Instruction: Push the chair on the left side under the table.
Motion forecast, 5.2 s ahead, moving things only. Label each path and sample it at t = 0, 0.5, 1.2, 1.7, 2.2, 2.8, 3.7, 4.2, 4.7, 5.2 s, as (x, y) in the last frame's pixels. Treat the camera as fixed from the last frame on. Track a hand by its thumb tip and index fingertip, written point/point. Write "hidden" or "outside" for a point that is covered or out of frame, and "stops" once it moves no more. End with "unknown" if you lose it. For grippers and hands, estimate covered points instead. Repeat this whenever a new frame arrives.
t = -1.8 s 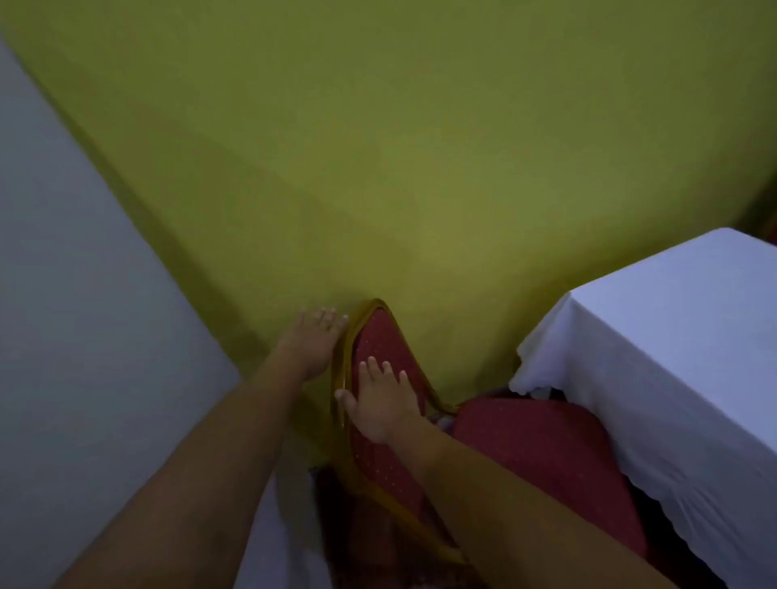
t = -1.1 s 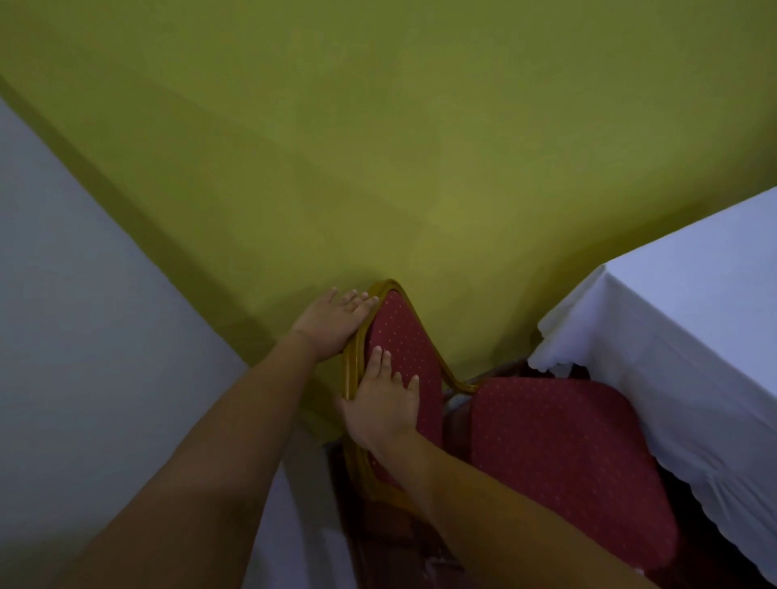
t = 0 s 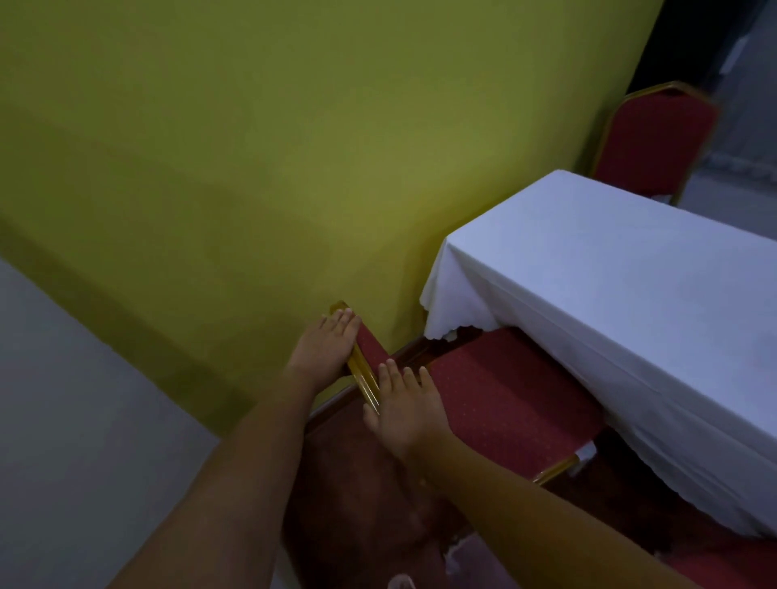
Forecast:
red banquet chair with gold frame: (467, 407) (479, 424) (469, 355) (468, 345) (481, 349) (488, 339) (509, 355) (462, 346) stops
left hand: (349, 350)/(358, 305) (372, 392)/(378, 348) (415, 343)/(397, 331) (445, 345)/(445, 300) (458, 340)/(445, 312) (470, 329)/(467, 282) (465, 351)/(456, 303) (703, 545)/(707, 474) outside unknown
right hand: (365, 400)/(383, 360) (391, 424)/(410, 398) (415, 369)/(423, 332) (456, 354)/(482, 330) (488, 335)/(504, 334) (503, 321)/(513, 325) (550, 367)/(567, 347) outside outside unknown

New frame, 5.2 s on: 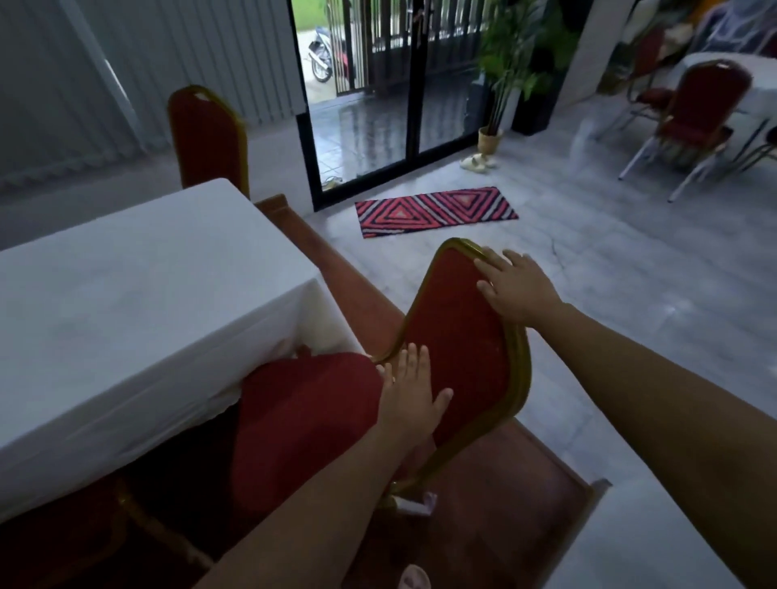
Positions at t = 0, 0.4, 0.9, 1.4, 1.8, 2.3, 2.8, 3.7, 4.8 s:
red banquet chair with gold frame: (370, 401) (392, 394) (385, 400) (334, 409) (291, 408) (262, 432) (266, 420) (246, 430) (228, 427)
left hand: (451, 384)/(421, 344) (540, 380)/(495, 331) (521, 404)/(485, 341) (422, 457)/(404, 374) (331, 502)/(313, 413) (158, 574)/(145, 471) (173, 509)/(169, 454) (55, 497)/(69, 462) (49, 490)/(38, 462)
right hand: (480, 282)/(478, 259) (494, 267)/(483, 248) (485, 273)/(474, 256) (419, 309)/(409, 291) (363, 346)/(364, 320) (239, 421)/(252, 393) (247, 390)/(246, 393) (171, 418)/(176, 414) (155, 423)/(176, 386)

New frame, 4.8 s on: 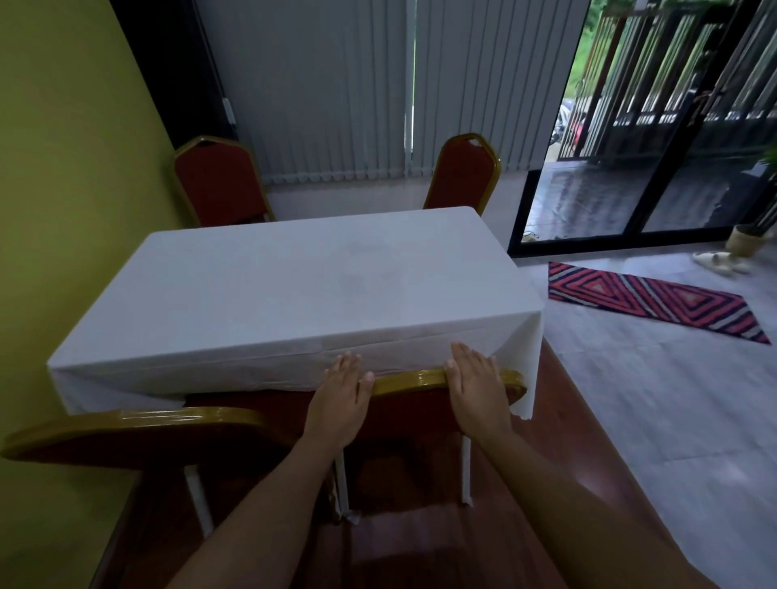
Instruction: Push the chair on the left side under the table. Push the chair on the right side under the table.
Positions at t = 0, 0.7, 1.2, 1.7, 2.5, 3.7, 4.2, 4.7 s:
red banquet chair with gold frame: (409, 403) (451, 403) (331, 426) stops
left hand: (370, 372)/(358, 353) (447, 345)/(437, 344) (534, 333)/(521, 310) (583, 283)/(570, 266) (628, 227)/(611, 219) (519, 148)/(510, 141) (483, 132)/(474, 128) (438, 134)/(427, 132)
right hand: (453, 360)/(454, 344) (506, 357)/(504, 371) (590, 351)/(591, 339) (620, 291)/(622, 285) (660, 231)/(656, 228) (539, 155)/(536, 155) (504, 133)/(500, 134) (455, 132)/(451, 134)

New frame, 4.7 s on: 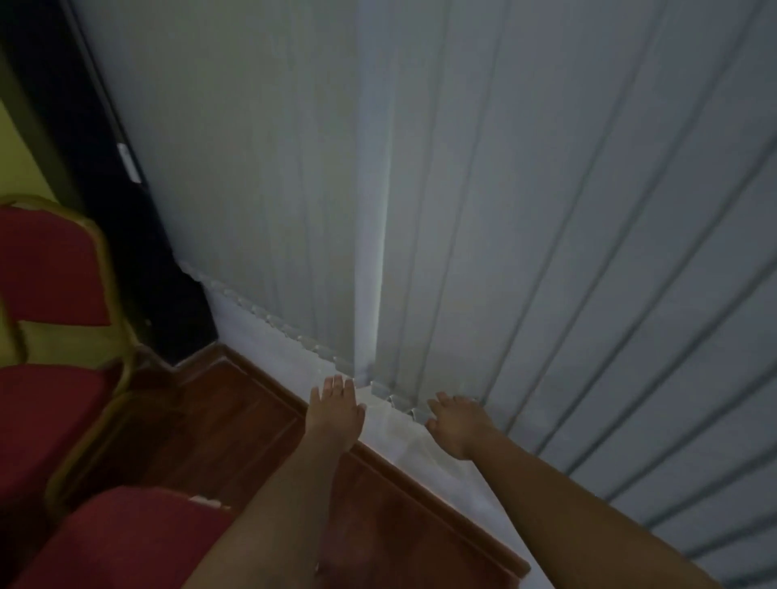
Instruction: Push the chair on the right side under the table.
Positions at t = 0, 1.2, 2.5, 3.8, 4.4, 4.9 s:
red banquet chair with gold frame: (58, 370) (58, 370) (46, 330) (2, 350) outside outside
left hand: (361, 398)/(347, 372) (195, 322)/(167, 323) (105, 222)/(61, 218) (78, 273)/(28, 264) (43, 284)/outside outside
right hand: (426, 415)/(431, 400) (236, 297)/(229, 291) (58, 205)/(46, 198) (29, 228)/(3, 224) (10, 246)/outside outside

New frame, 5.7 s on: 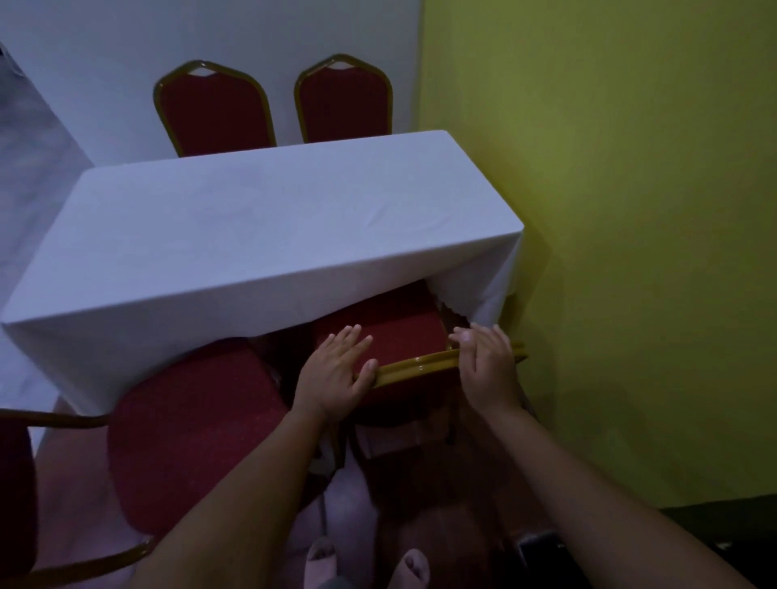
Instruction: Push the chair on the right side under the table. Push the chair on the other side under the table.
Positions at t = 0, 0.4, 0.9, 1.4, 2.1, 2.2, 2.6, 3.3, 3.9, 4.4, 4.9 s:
red banquet chair with gold frame: (407, 355) (416, 346) (404, 345) (411, 339) (403, 347) (386, 346) stops
red banquet chair with gold frame: (152, 443) (152, 443) (152, 443) (152, 443) (152, 443) (152, 443) (152, 443) (152, 443) outside outside outside
left hand: (378, 357)/(366, 339) (408, 341)/(400, 321) (373, 335)/(366, 318) (372, 336)/(360, 317) (250, 379)/(247, 346) (213, 380)/(210, 345) (43, 400)/(35, 365) outside outside outside outside
right hand: (470, 331)/(453, 337) (495, 308)/(481, 318) (466, 308)/(454, 324) (468, 313)/(467, 300) (350, 354)/(385, 329) (302, 358)/(332, 329) (139, 381)/(169, 346) outside outside outside outside

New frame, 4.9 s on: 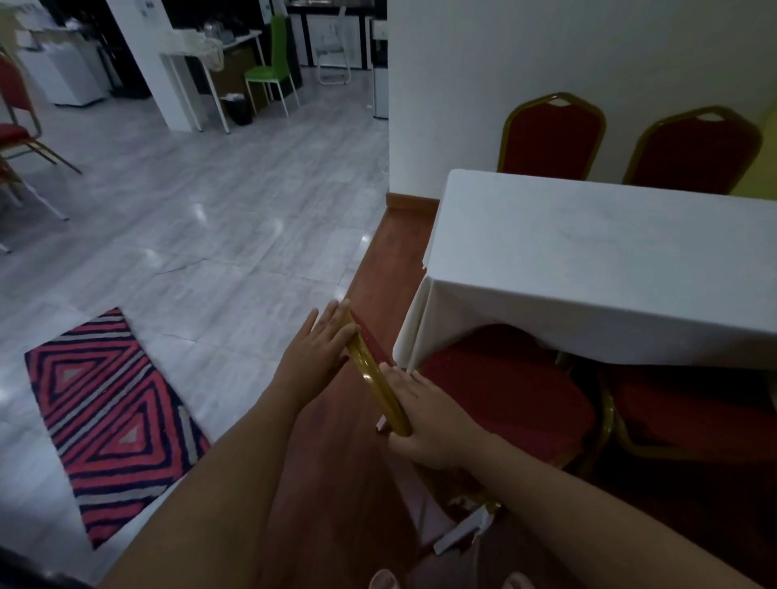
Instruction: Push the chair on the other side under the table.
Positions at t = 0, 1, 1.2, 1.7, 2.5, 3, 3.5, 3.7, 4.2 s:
red banquet chair with gold frame: (467, 401) (486, 390) (479, 389) (500, 397) (515, 416) (516, 403) (528, 389) (531, 391) (552, 399)
left hand: (346, 360)/(354, 330) (395, 382)/(391, 347) (416, 390)/(408, 359) (482, 407)/(489, 342) (543, 447)/(534, 392) (559, 419)/(538, 370) (600, 398)/(563, 340) (600, 393)/(567, 345) (580, 378)/(589, 352)
right hand: (385, 431)/(381, 362) (418, 393)/(444, 362) (446, 407)/(467, 379) (533, 400)/(546, 382) (638, 434)/(626, 416) (641, 403)/(626, 389) (687, 378)/(665, 365) (694, 378)/(668, 363) (719, 388)/(711, 372)

